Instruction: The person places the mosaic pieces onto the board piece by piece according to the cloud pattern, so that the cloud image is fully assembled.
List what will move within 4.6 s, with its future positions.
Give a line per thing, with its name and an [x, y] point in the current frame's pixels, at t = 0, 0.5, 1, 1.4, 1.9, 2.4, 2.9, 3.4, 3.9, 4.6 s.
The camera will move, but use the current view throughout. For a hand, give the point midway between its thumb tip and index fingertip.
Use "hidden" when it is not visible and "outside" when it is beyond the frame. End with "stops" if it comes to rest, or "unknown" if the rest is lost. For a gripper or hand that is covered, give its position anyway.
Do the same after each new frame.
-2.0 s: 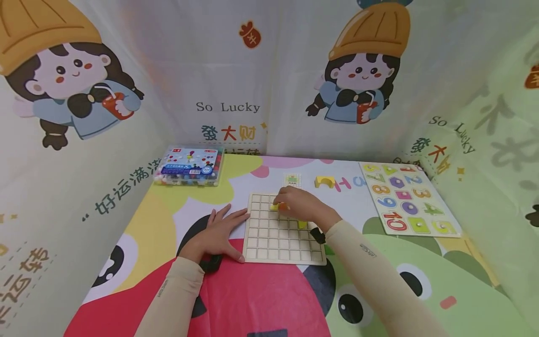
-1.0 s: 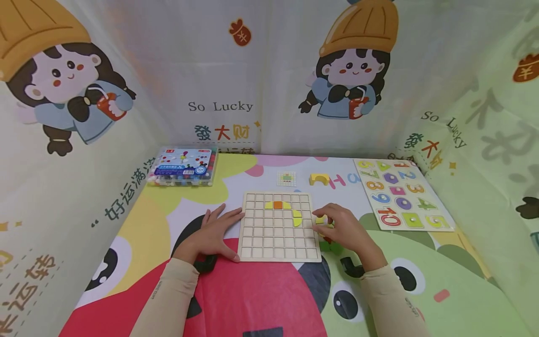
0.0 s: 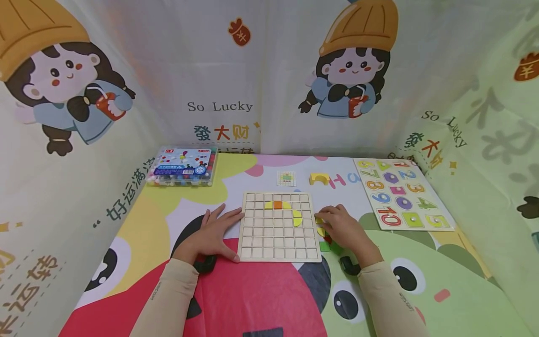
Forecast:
yellow quarter-circle mosaic piece: [320, 220] [321, 220] [321, 220] [321, 219] [320, 219] [295, 215] [267, 215] [258, 215] stops
right hand: [318, 224] [321, 225] [321, 225] [322, 224] [316, 223] [294, 221] [266, 218] [256, 217] stops

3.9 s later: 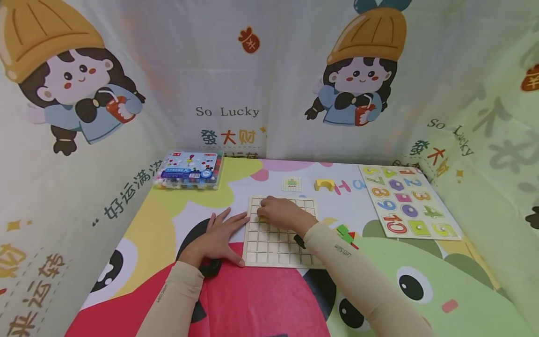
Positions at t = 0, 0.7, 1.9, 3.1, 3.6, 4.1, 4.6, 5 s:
right hand: [261, 221] [261, 221] [283, 220] [328, 239] [326, 242] stops

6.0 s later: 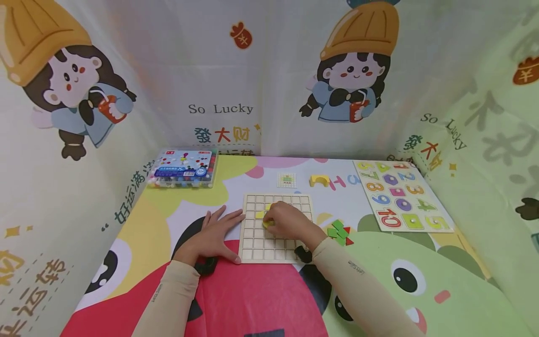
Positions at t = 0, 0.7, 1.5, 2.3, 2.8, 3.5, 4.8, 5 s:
right hand: [265, 228] [257, 228] [258, 228] [266, 230] [289, 241] [322, 231] [332, 232] [330, 231]

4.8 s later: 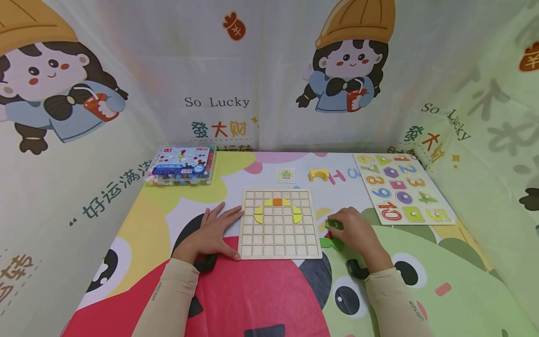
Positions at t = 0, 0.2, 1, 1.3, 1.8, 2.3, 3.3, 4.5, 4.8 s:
green square mosaic piece: [334, 224] [332, 222] [285, 211] [272, 211] stops
right hand: [330, 227] [328, 226] [283, 215] [271, 216] [267, 214] [265, 214] [265, 217] [340, 217] [339, 220]

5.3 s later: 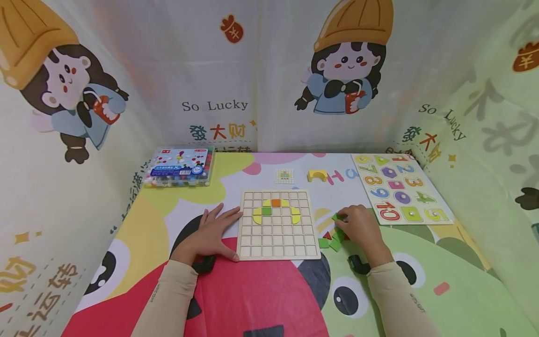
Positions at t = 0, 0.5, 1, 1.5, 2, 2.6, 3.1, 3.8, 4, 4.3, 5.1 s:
green square mosaic piece: [336, 218] [332, 216] [309, 216] [285, 211] [278, 211] stops
right hand: [339, 220] [334, 218] [308, 219] [285, 215] [278, 213] [276, 213] [275, 213] [276, 215] [277, 218] [292, 218] [335, 224]

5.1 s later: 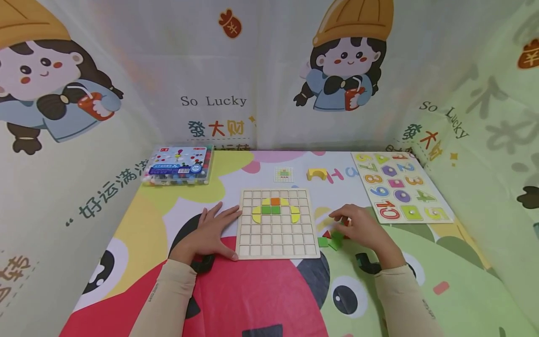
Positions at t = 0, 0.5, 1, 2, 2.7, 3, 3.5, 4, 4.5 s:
green square mosaic piece: [340, 229] [341, 227] [342, 227] [340, 226] [331, 223] [316, 215] [291, 211] [286, 211] [285, 211]
right hand: [334, 223] [339, 228] [341, 232] [341, 229] [333, 227] [316, 219] [290, 214] [285, 214] [284, 214]

